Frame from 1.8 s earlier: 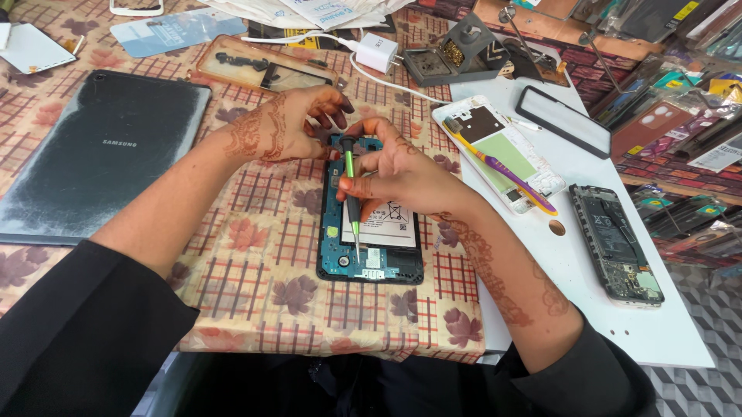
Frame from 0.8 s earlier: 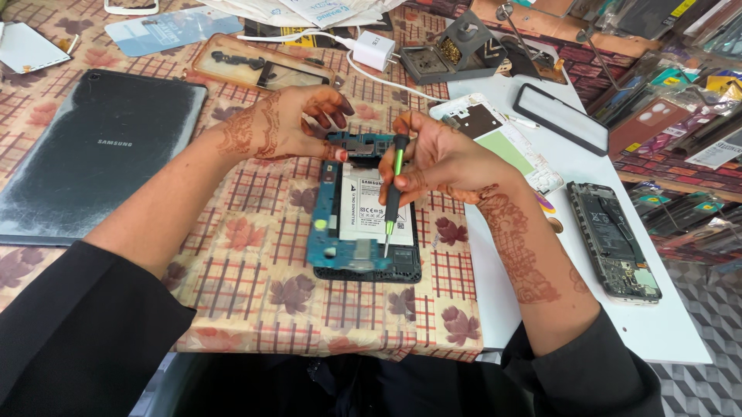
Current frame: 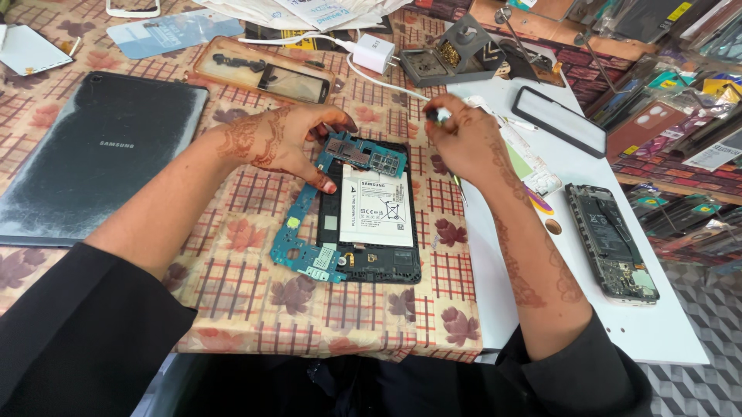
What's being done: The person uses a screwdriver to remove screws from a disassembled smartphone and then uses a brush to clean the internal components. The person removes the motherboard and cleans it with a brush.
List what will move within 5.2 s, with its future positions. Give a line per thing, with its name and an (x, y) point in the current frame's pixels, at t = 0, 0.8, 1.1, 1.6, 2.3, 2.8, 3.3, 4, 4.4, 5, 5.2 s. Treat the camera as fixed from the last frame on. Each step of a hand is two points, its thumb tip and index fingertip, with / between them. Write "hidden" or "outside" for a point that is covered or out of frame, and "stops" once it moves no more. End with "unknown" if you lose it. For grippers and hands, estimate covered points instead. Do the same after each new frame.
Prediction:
green and black screwdriver: (450, 164) hidden hidden hidden (432, 155) stops
blue motherboard: (303, 203) (272, 182) (282, 179) (291, 140) (318, 239) (329, 269) (329, 269) (325, 266) (338, 259) stops
black phone body with white battery: (371, 211) (370, 211) (367, 209) (367, 202) (380, 121) stops
yellow and purple toothbrush: (534, 197) (534, 197) (534, 197) (534, 197) (534, 197) (480, 161) (461, 117) (444, 120) (451, 160) (461, 195) (472, 197)
left hand: (330, 194)/(350, 131) (310, 120)/(340, 80) (306, 115)/(332, 72) (298, 80)/(315, 48) (334, 166)/(350, 147) (362, 173)/(364, 161) (362, 178)/(359, 149) (358, 223)/(358, 186) (365, 213)/(362, 175) (364, 211)/(364, 176) (370, 215)/(370, 180)
right hand: (429, 128)/(428, 113) (383, 171)/(383, 133) (379, 210)/(376, 146) (373, 254)/(346, 146) (428, 120)/(441, 102) (464, 151)/(464, 131) (457, 112)/(452, 98) (443, 139)/(421, 109) (460, 180)/(442, 155) (471, 210)/(455, 193) (486, 212)/(466, 197)

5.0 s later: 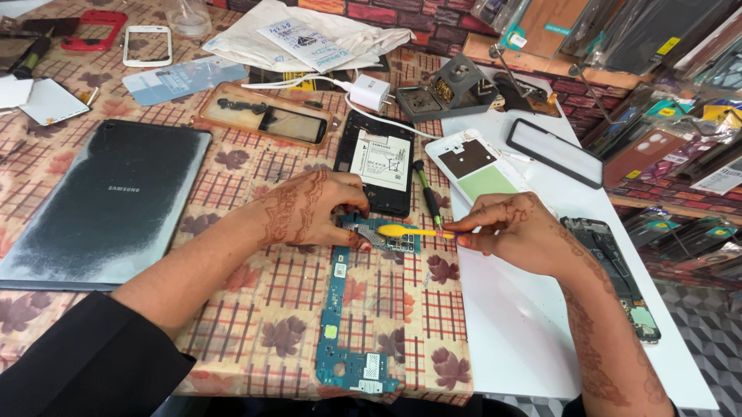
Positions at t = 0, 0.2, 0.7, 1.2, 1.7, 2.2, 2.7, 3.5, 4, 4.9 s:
yellow and purple toothbrush: (450, 235) (460, 237) (441, 246) (456, 245) (443, 241) (454, 217) (446, 237) (476, 235) (432, 226) (405, 225)
left hand: (360, 249)/(360, 214) (365, 253)/(366, 217) (364, 250)/(368, 214) (364, 254)/(367, 215) (356, 261)/(364, 216) (353, 257)/(359, 214) (352, 260)/(357, 215) (351, 260)/(356, 217) (349, 260)/(358, 211) (338, 261)/(359, 191)
right hand: (465, 244)/(449, 228) (480, 247)/(460, 232) (457, 258)/(444, 244) (469, 253)/(459, 243) (471, 246)/(447, 236) (478, 226)/(455, 211) (466, 244)/(448, 234) (495, 244)/(482, 238) (447, 235)/(435, 223) (425, 235)/(407, 220)

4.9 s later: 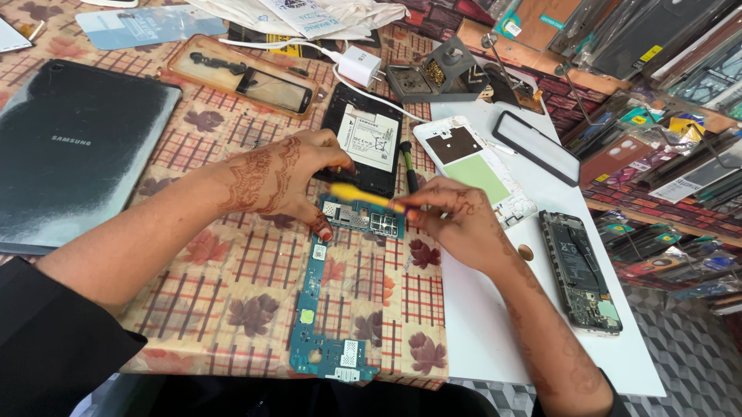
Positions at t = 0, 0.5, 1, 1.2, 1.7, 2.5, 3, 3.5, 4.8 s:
yellow and purple toothbrush: (398, 207) (387, 210) (383, 208) (377, 231) (392, 224) (398, 228) (393, 227) (385, 257) (383, 267)
left hand: (321, 240)/(348, 169) (321, 239)/(349, 167) (298, 262)/(342, 188) (298, 264)/(344, 190) (299, 264)/(344, 191) (299, 263)/(344, 191) (325, 218)/(341, 201) (331, 217)/(343, 197) (333, 226)/(352, 206)
right hand: (413, 221)/(396, 203) (405, 222)/(386, 203) (399, 219)/(381, 200) (393, 239)/(375, 222) (408, 230)/(390, 215) (414, 239)/(398, 225) (409, 236)/(393, 221) (400, 266)/(382, 247) (406, 272)/(388, 257)

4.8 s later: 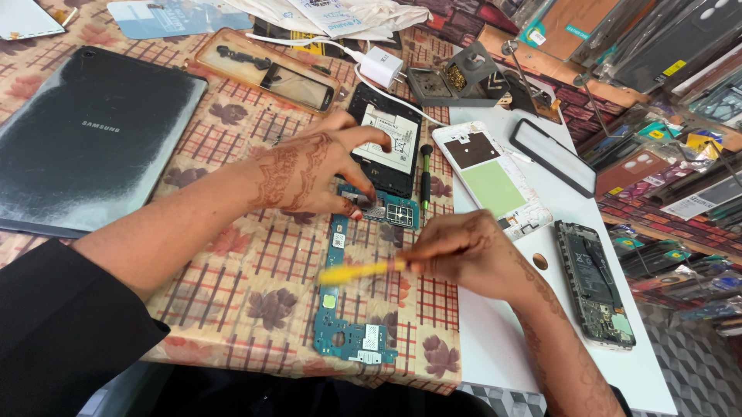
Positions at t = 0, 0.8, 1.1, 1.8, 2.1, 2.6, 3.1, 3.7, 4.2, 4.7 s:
yellow and purple toothbrush: (398, 265) (396, 304) (398, 309) (387, 297) (415, 294) (397, 296) (441, 298) (434, 290) (429, 286) (437, 290)
left hand: (350, 222)/(370, 204) (333, 256)/(364, 210) stops
right hand: (420, 272)/(403, 256) (420, 305)/(399, 293) (417, 307)/(399, 297) (417, 294)/(389, 284) (436, 294)/(416, 283) (427, 290)/(402, 281) (457, 295)/(435, 287) (454, 286)/(434, 279) (449, 280)/(426, 273) (452, 289)/(437, 278)

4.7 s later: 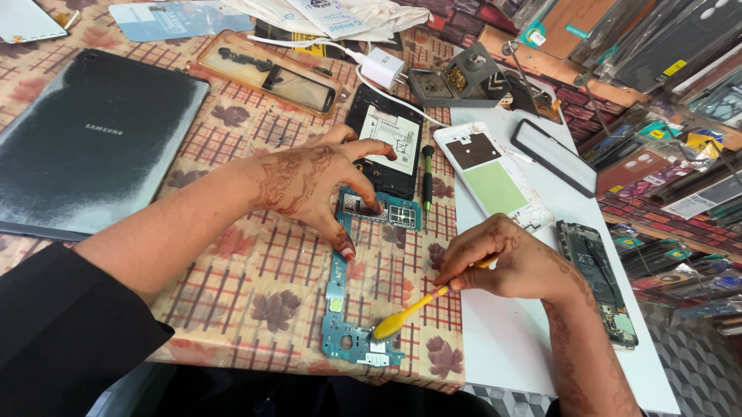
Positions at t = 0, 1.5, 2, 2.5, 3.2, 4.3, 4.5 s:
green and black screwdriver: (428, 178) (486, 183) (484, 182) stops
blue motherboard: (337, 272) (321, 272) (332, 274) (366, 258) (416, 265) (408, 268) (409, 267)
yellow and purple toothbrush: (441, 292) (507, 176) (467, 204) (432, 198) (438, 194) (425, 199) (442, 183)
left hand: (338, 259)/(371, 211) (345, 233)/(363, 200) (374, 229)/(405, 191) (380, 213)/(393, 161) (367, 220)/(372, 194) (355, 179)/(352, 167) (362, 184)/(356, 172)
right hand: (456, 291)/(440, 280) (487, 195)/(503, 186) (442, 215)/(444, 169) (420, 212)/(430, 188) (425, 216)/(422, 204) (404, 233)/(417, 213) (437, 188)/(434, 182)

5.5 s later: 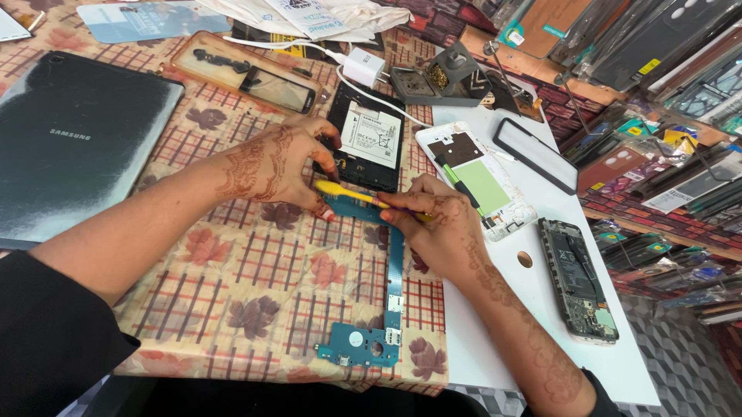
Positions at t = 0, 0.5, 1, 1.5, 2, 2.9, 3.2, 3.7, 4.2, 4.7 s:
yellow and purple toothbrush: (384, 206) (390, 207) (384, 211) (402, 221) (386, 216) (401, 216) (444, 223) (404, 206) (422, 214) (450, 205)
left hand: (322, 221)/(326, 177) (316, 225)/(331, 178) (311, 234)/(333, 184) (316, 234)/(331, 192) (309, 230)/(333, 193) (331, 233)/(329, 191) (328, 233)/(326, 195) (331, 233)/(329, 191) (331, 233)/(328, 192) (323, 224)/(319, 185)
right hand: (385, 218)/(382, 196) (392, 221)/(389, 197) (392, 224)/(383, 202) (408, 233)/(402, 214) (399, 236)/(387, 213) (412, 235)/(403, 212) (449, 235)/(444, 221) (410, 224)/(403, 203) (432, 231)/(421, 210) (458, 219)/(452, 201)

